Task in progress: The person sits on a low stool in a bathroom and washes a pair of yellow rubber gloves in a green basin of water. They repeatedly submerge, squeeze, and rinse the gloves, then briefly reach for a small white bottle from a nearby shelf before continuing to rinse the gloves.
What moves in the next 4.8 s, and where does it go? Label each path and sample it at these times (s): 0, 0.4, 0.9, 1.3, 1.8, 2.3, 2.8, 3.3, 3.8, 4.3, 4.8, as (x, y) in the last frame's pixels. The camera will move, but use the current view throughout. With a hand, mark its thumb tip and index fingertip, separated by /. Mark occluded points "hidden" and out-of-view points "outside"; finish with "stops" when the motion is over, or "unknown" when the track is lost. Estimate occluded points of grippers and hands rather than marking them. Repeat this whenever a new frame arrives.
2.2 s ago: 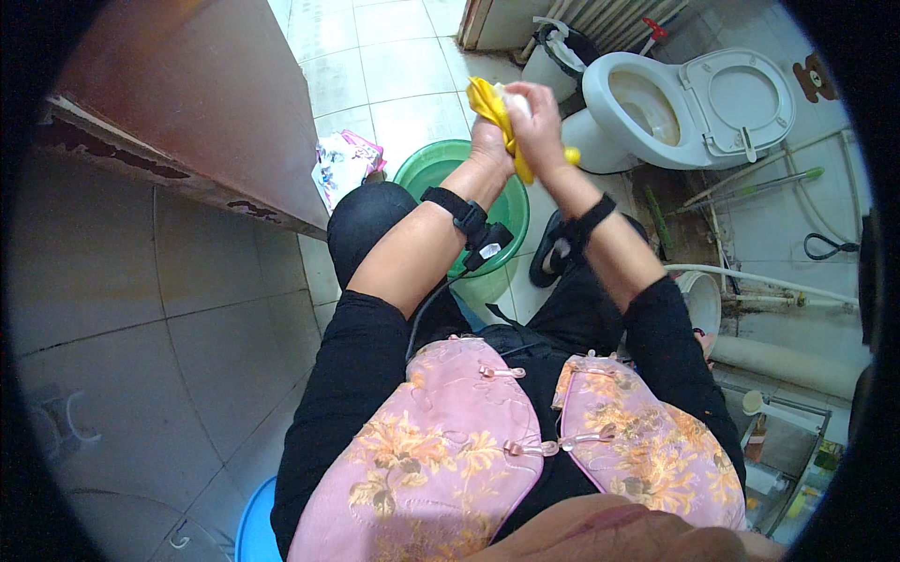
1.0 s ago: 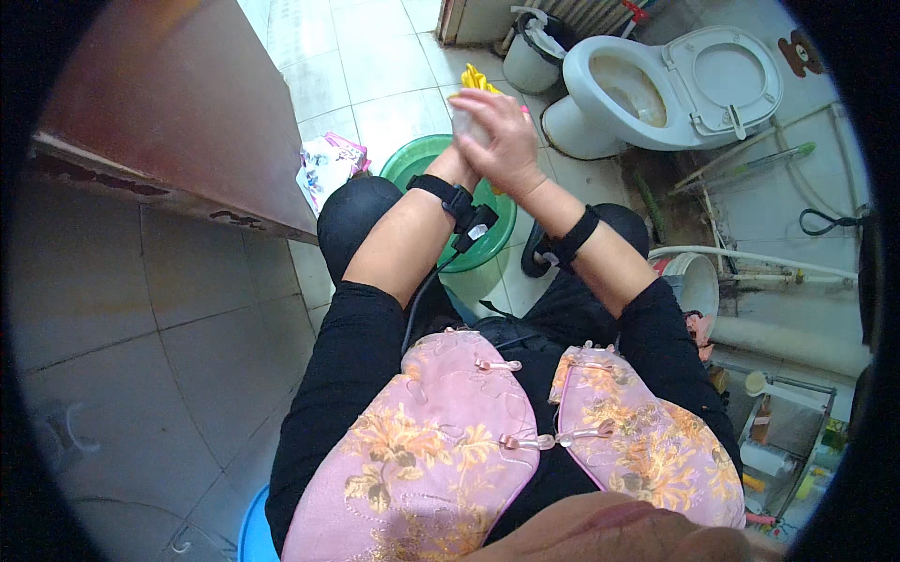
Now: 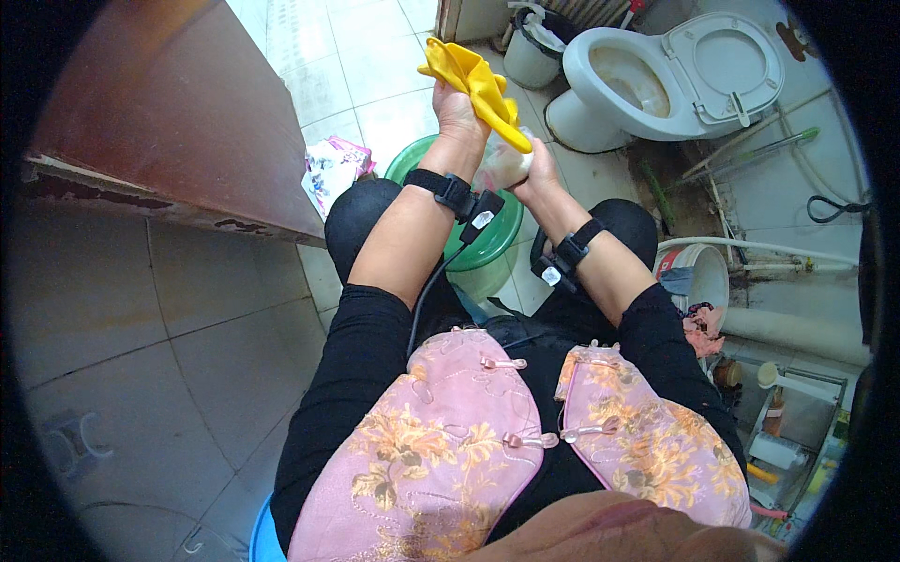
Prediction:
pair of yellow rubber gloves: (472, 83) (508, 79) (483, 72) (489, 88) (466, 81) (492, 103) (488, 173) (492, 183) (504, 184) (474, 202) (477, 206)
white soap bar in mesh bag: (508, 160) (509, 140) (511, 108) (506, 101) (481, 121) (525, 106) (527, 158) (529, 178) (536, 179) (506, 170) (476, 162)
left hand: (448, 64)/(467, 62) (510, 89)/(496, 78) (487, 78)/(489, 79) (477, 82)/(503, 79) (482, 94)/(502, 90) (502, 105)/(496, 101) (513, 124)/(504, 109) (528, 140)/(514, 107) (506, 113)/(524, 117) (470, 120)/(488, 115) (468, 131)/(479, 123)
right hand: (527, 127)/(505, 125) (536, 82)/(533, 75) (499, 111)/(513, 80) (517, 80)/(516, 68) (464, 135)/(472, 90) (503, 89)/(512, 73) (498, 88)/(497, 80) (522, 120)/(509, 101) (521, 115)/(509, 96) (470, 164)/(479, 131) (473, 157)/(477, 134)

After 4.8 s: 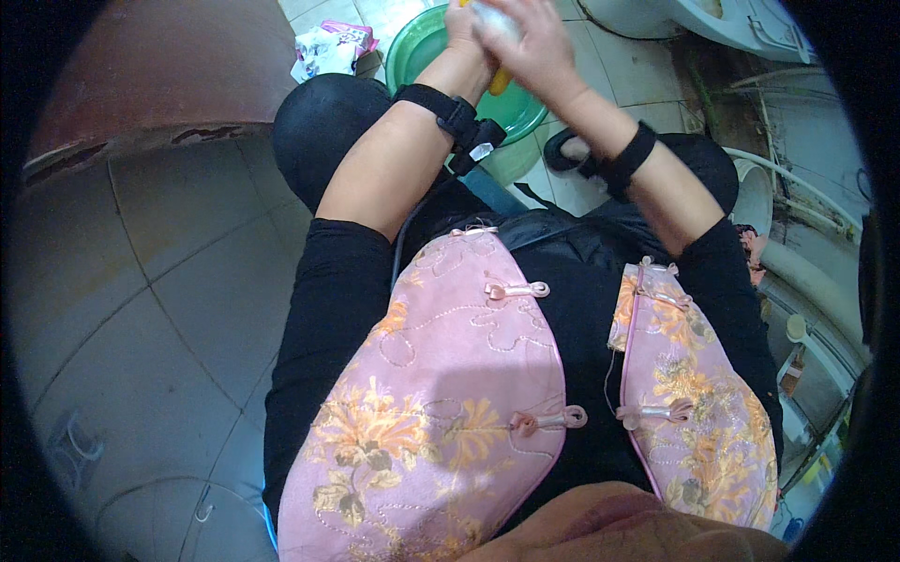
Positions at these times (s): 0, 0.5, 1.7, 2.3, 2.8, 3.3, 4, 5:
pair of yellow rubber gloves: (498, 77) (535, 45) outside (509, 2) outside outside outside (567, 3)
white soap bar in mesh bag: (494, 22) hidden (602, 12) outside outside (556, 13) (585, 27) (595, 55)
left hand: outside (527, 6)/outside outside outside outside outside outside (543, 12)/(544, 2)
right hand: (489, 16)/outside outside outside outside outside outside outside outside

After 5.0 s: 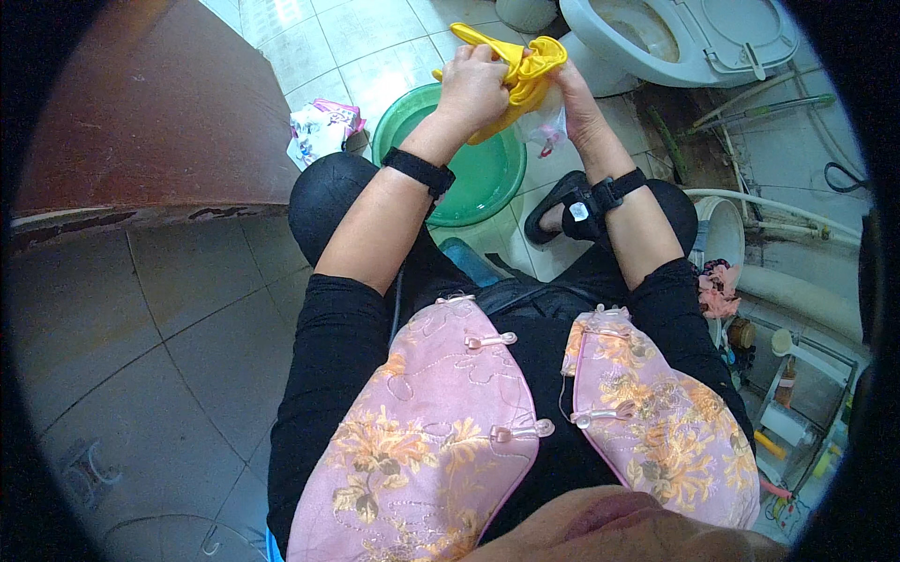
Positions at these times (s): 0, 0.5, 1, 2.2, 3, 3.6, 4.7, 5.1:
pair of yellow rubber gloves: (525, 73) (521, 95) (463, 69) (468, 56) (441, 67) (489, 74) (495, 28) (475, 29)
white soap bar in mesh bag: (550, 118) (552, 133) (497, 95) (486, 192) (451, 54) (482, 35) (473, 51) (476, 53)
left hand: (504, 84)/(505, 74) (509, 78)/(510, 63) (467, 42)/(475, 47) (485, 56)/(466, 44) (442, 51)/(450, 50) (474, 47)/(491, 43) (460, 40)/(486, 30) (461, 41)/(481, 31)
right hand: (543, 62)/(533, 46) (536, 74)/(518, 67) (467, 82)/(468, 46) (483, 160)/(476, 162) (452, 53)/(445, 36) (467, 37)/(465, 20) (465, 60)/(464, 19) (462, 59)/(473, 20)

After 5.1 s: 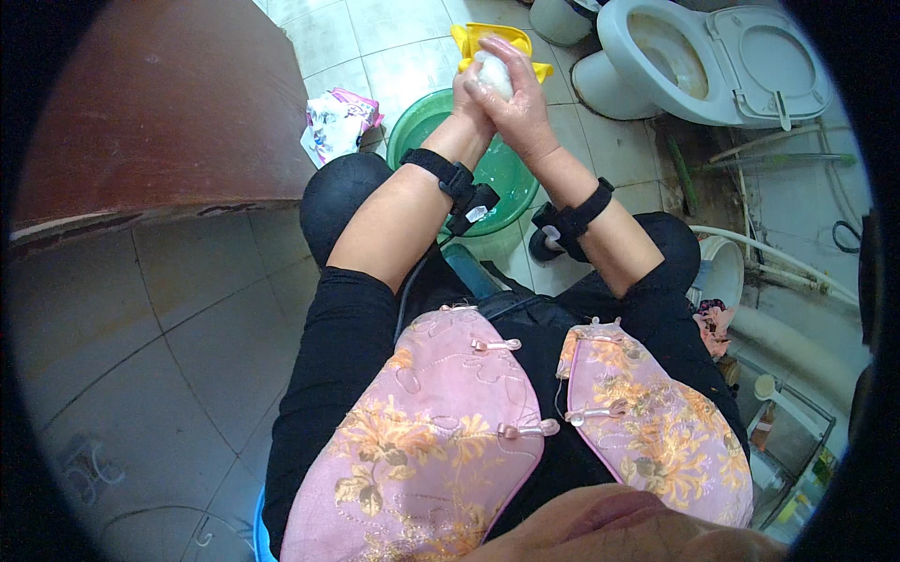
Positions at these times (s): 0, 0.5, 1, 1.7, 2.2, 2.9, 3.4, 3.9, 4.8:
pair of yellow rubber gloves: (492, 44) (510, 63) (516, 60) (522, 72) (498, 51) (496, 51) (494, 51) (484, 67) (481, 83)
white soap bar in mesh bag: (492, 74) (545, 70) (546, 90) (541, 54) (521, 61) (547, 66) (682, 91) (777, 321) (776, 389)
left hand: (477, 55)/(498, 45) (510, 54)/(503, 44) (502, 54)/(490, 46) (507, 45)/(531, 49) (489, 51)/(498, 45) (487, 38)/(484, 34) (478, 44)/(482, 36) (467, 51)/(482, 49) (471, 65)/(479, 66)
right hand: (478, 79)/(492, 40) (544, 42)/(539, 34) (553, 56)/(521, 46) (537, 36)/(540, 26) (510, 66)/(517, 41) (553, 75)/(563, 51) (708, 105)/(706, 83) (787, 336)/(787, 319) (772, 384)/(771, 404)

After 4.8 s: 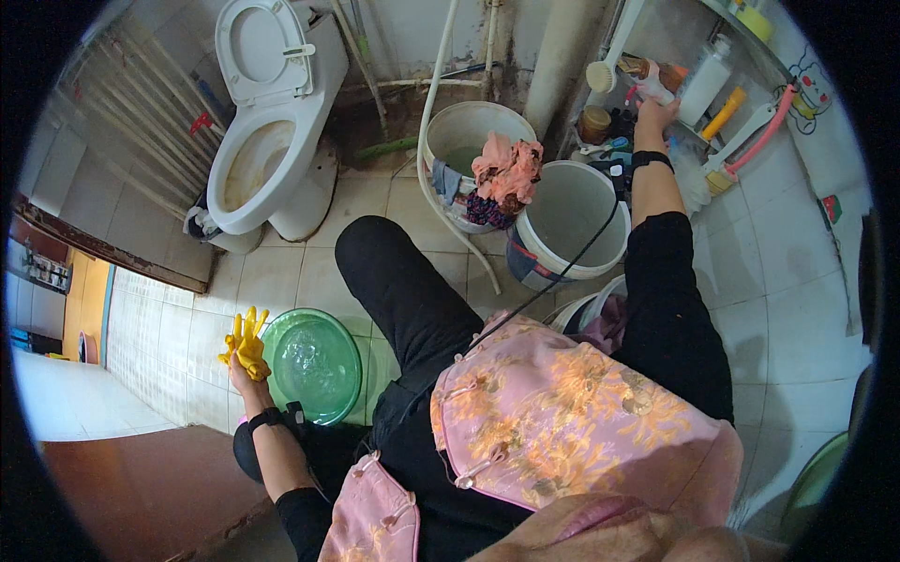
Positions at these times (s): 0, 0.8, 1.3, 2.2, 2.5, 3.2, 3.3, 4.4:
pair of yellow rubber gloves: (247, 346) (229, 325) (222, 340) (231, 340) (210, 369) (235, 360) (233, 357) (228, 332)
left hand: (231, 350)/(238, 340) (214, 334)/(218, 322) (218, 343)/(219, 331) (231, 349)/(233, 341) (199, 361)/(205, 344) (222, 351)/(230, 341) (223, 350)/(230, 342) (226, 341)/(212, 335)
right hand: (645, 94)/(674, 97) (226, 290)/(218, 268) (217, 348)/(206, 328) (209, 317)/(206, 320) (201, 380)/(196, 370) (203, 360)/(207, 353) (210, 364)/(211, 356) (221, 311)/(215, 329)

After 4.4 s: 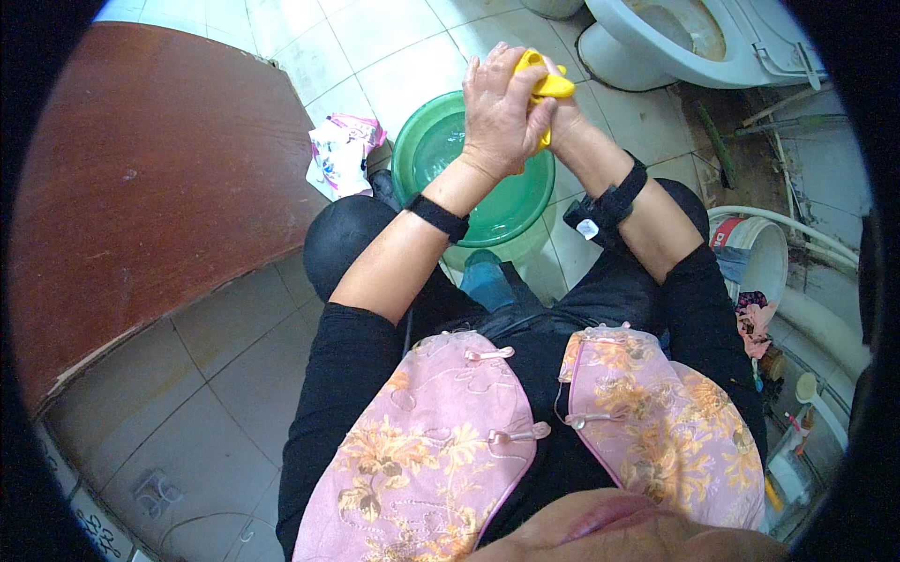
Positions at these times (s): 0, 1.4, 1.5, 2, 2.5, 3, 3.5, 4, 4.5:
pair of yellow rubber gloves: (544, 84) (520, 94) (522, 95) (525, 115) (511, 116) (538, 116) (504, 96) (488, 145) (479, 162)
left hand: (552, 99)/(542, 71) (487, 74)/(481, 60) (490, 80)/(485, 65) (490, 71)/(486, 62) (459, 52)/(460, 55) (529, 107)/(518, 90) (469, 61)/(471, 74) (462, 132)/(444, 129) (481, 181)/(483, 162)
right hand: (541, 49)/(508, 52) (534, 44)/(519, 64) (529, 49)/(516, 66) (517, 72)/(512, 74) (538, 48)/(528, 49) (564, 33)/(548, 24) (544, 51)/(515, 59) (514, 103)/(518, 106) (502, 174)/(487, 161)

